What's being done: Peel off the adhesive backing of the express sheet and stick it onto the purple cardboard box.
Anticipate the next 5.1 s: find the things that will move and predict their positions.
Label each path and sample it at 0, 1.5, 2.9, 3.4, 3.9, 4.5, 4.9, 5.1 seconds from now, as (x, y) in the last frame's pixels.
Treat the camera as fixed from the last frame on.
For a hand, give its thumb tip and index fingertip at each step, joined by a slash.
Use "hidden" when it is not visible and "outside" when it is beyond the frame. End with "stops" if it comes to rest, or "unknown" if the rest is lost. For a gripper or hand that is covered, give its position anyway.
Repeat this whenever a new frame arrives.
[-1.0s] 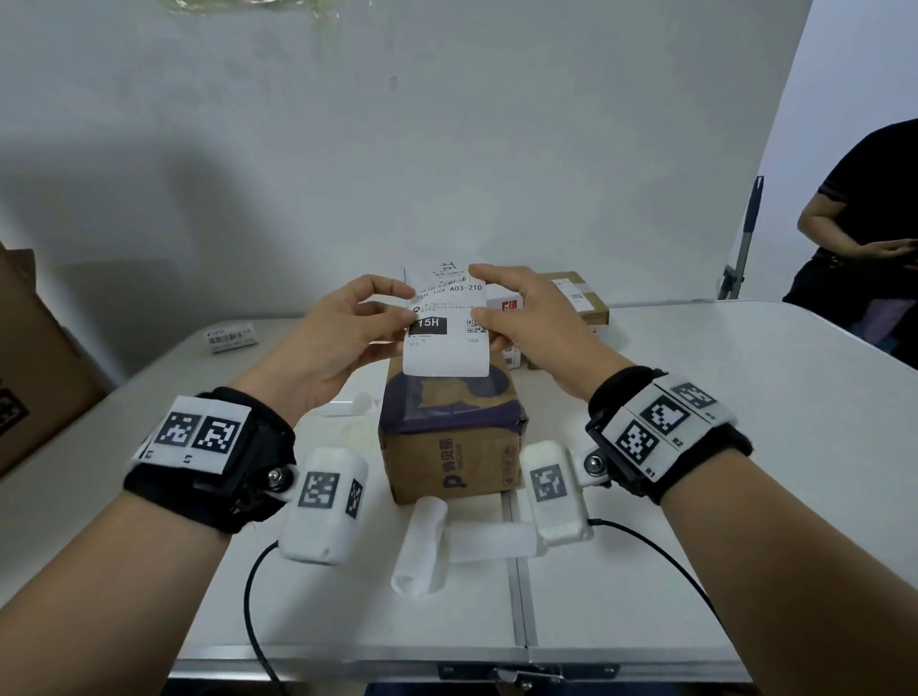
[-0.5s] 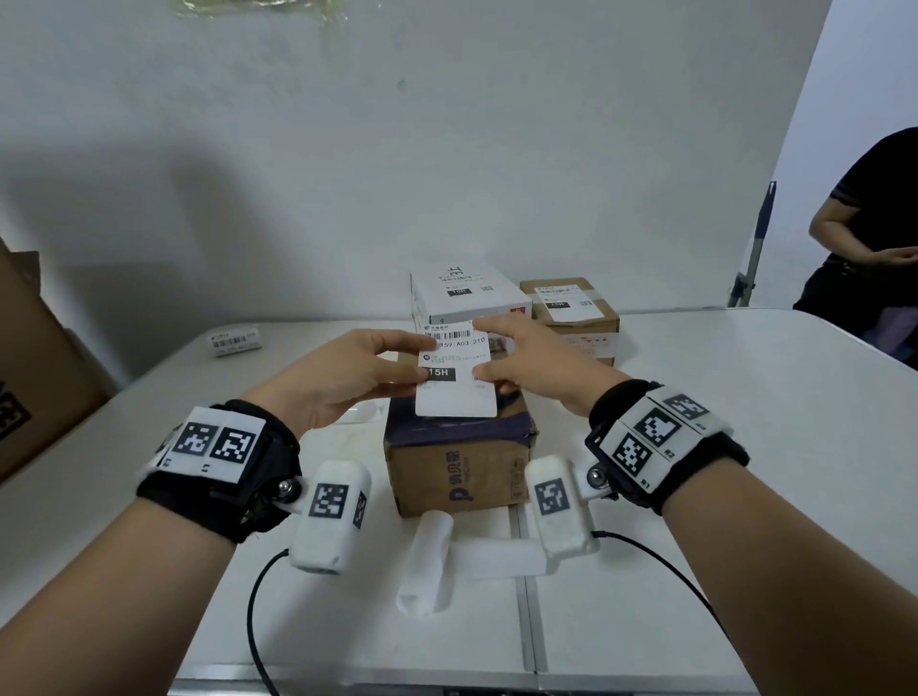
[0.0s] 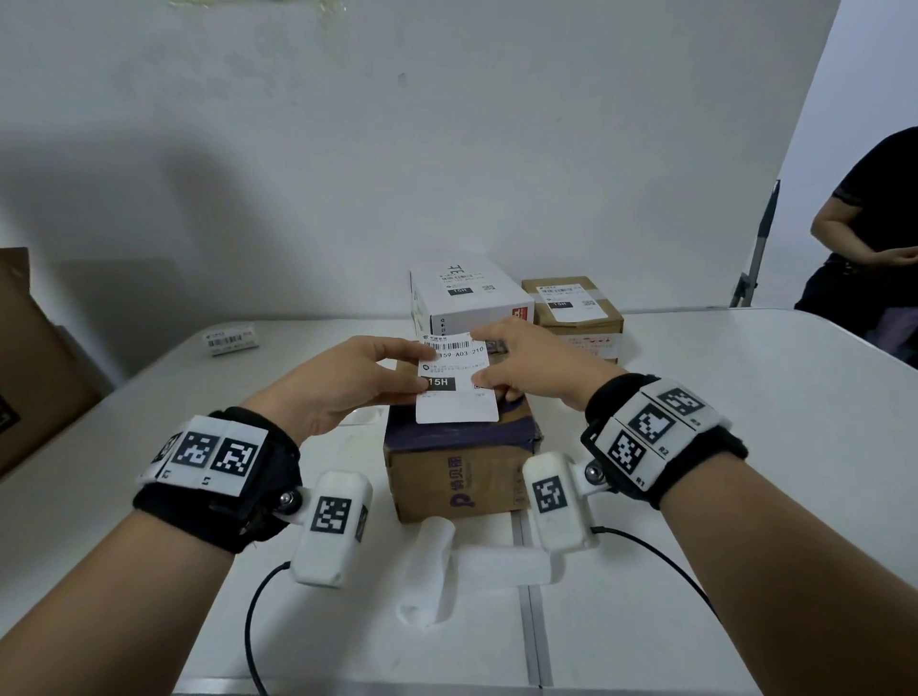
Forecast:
white express shipping label: (456, 379) (459, 394) (460, 412) (458, 445) (461, 435) (462, 444) (463, 452) (467, 441)
purple and brown cardboard box: (459, 448) (459, 448) (456, 458) (457, 483) (458, 479) (459, 493) stops
left hand: (424, 387)/(436, 360) (431, 399)/(441, 374) (429, 424)/(424, 368) (432, 439)/(452, 384) (431, 443)/(446, 387) (428, 444)/(457, 413) (428, 445)/(450, 433) (427, 442)/(448, 430)
right hand: (475, 378)/(472, 329) (469, 396)/(467, 346) (445, 359)/(447, 337) (422, 408)/(419, 369) (441, 395)/(442, 363) (436, 396)/(443, 361) (413, 412)/(411, 375) (421, 399)/(415, 368)

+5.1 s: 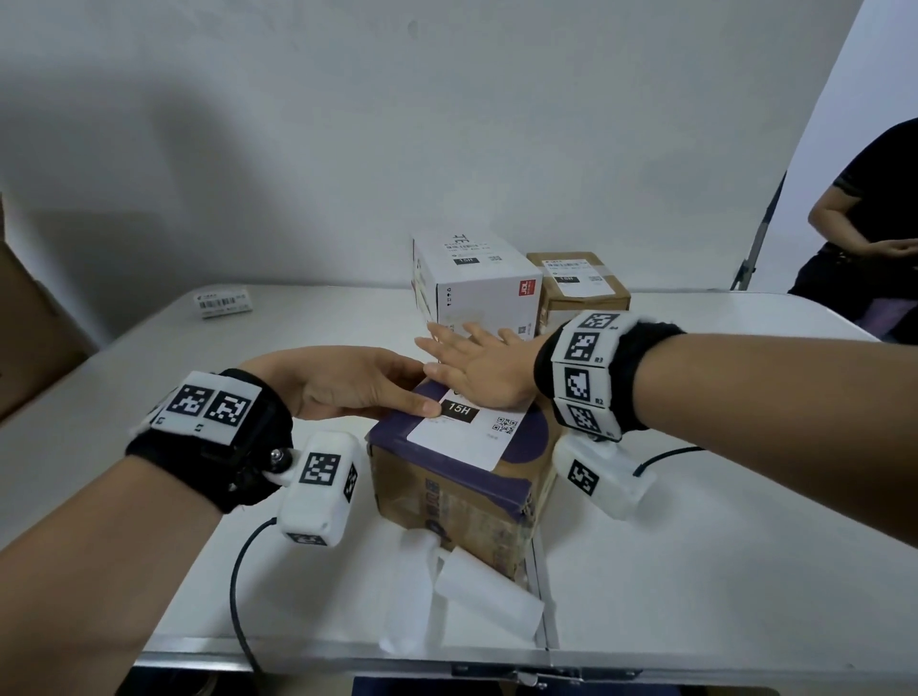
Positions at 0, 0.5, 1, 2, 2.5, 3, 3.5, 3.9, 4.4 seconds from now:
white express shipping label: (475, 412) (477, 411) (486, 381) (497, 362) (500, 365) (510, 354) (517, 351) (521, 357) (530, 358)
purple and brown cardboard box: (466, 465) (472, 454) (483, 425) (516, 402) (520, 406) (523, 405) (517, 405) (522, 406) (530, 406)
left hand: (436, 411)/(457, 400) (443, 412)/(463, 382) (455, 387)/(445, 345) (494, 432)/(473, 336) (496, 434)/(473, 337) (498, 430)/(482, 341) (482, 424)/(476, 335) (484, 431)/(478, 337) (470, 425)/(482, 344)
right hand: (429, 368)/(422, 337) (488, 346)/(486, 324) (481, 329)/(473, 305) (486, 338)/(483, 312) (497, 355)/(498, 324) (480, 353)/(487, 323) (458, 360)/(473, 325) (447, 375)/(473, 336) (451, 383)/(472, 343)

